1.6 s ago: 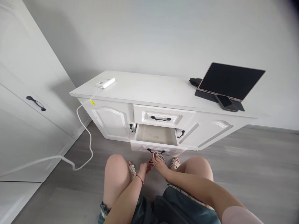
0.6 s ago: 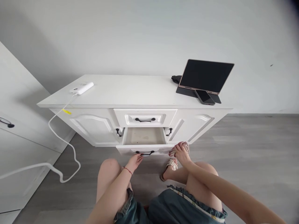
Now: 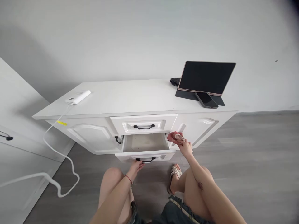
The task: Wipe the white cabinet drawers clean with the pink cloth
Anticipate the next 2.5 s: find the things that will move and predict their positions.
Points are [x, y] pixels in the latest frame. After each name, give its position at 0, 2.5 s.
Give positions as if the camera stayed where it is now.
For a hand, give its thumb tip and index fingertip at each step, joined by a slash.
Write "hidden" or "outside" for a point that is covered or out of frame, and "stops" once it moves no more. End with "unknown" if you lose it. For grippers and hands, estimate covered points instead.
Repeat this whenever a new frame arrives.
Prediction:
white drawer with black handle: [145, 157] [144, 140]
left hand: [142, 160]/[141, 160] [106, 181]/[107, 175]

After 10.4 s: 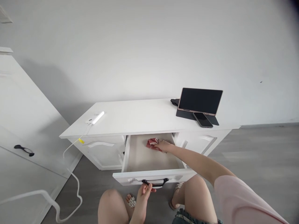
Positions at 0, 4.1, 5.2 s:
pink cloth: [153, 144] [143, 166] [187, 165]
right hand: [159, 152]/[154, 146] [151, 182]/[146, 175] [187, 178]/[185, 167]

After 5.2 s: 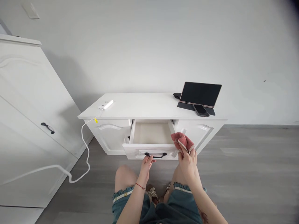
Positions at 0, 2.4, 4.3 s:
pink cloth: [182, 142] [188, 155] [140, 153]
left hand: [153, 156]/[150, 162] [154, 162]/[151, 159] [137, 177]/[136, 179]
right hand: [182, 151]/[180, 144] [182, 157]/[183, 152] [143, 156]/[142, 149]

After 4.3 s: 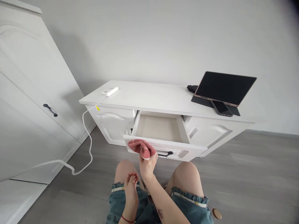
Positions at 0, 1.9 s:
pink cloth: [142, 148] [189, 169]
white drawer with black handle: [161, 150] [161, 122]
left hand: [136, 173]/[134, 176] [158, 124]/[155, 125]
right hand: [145, 152]/[145, 145] [191, 169]/[188, 162]

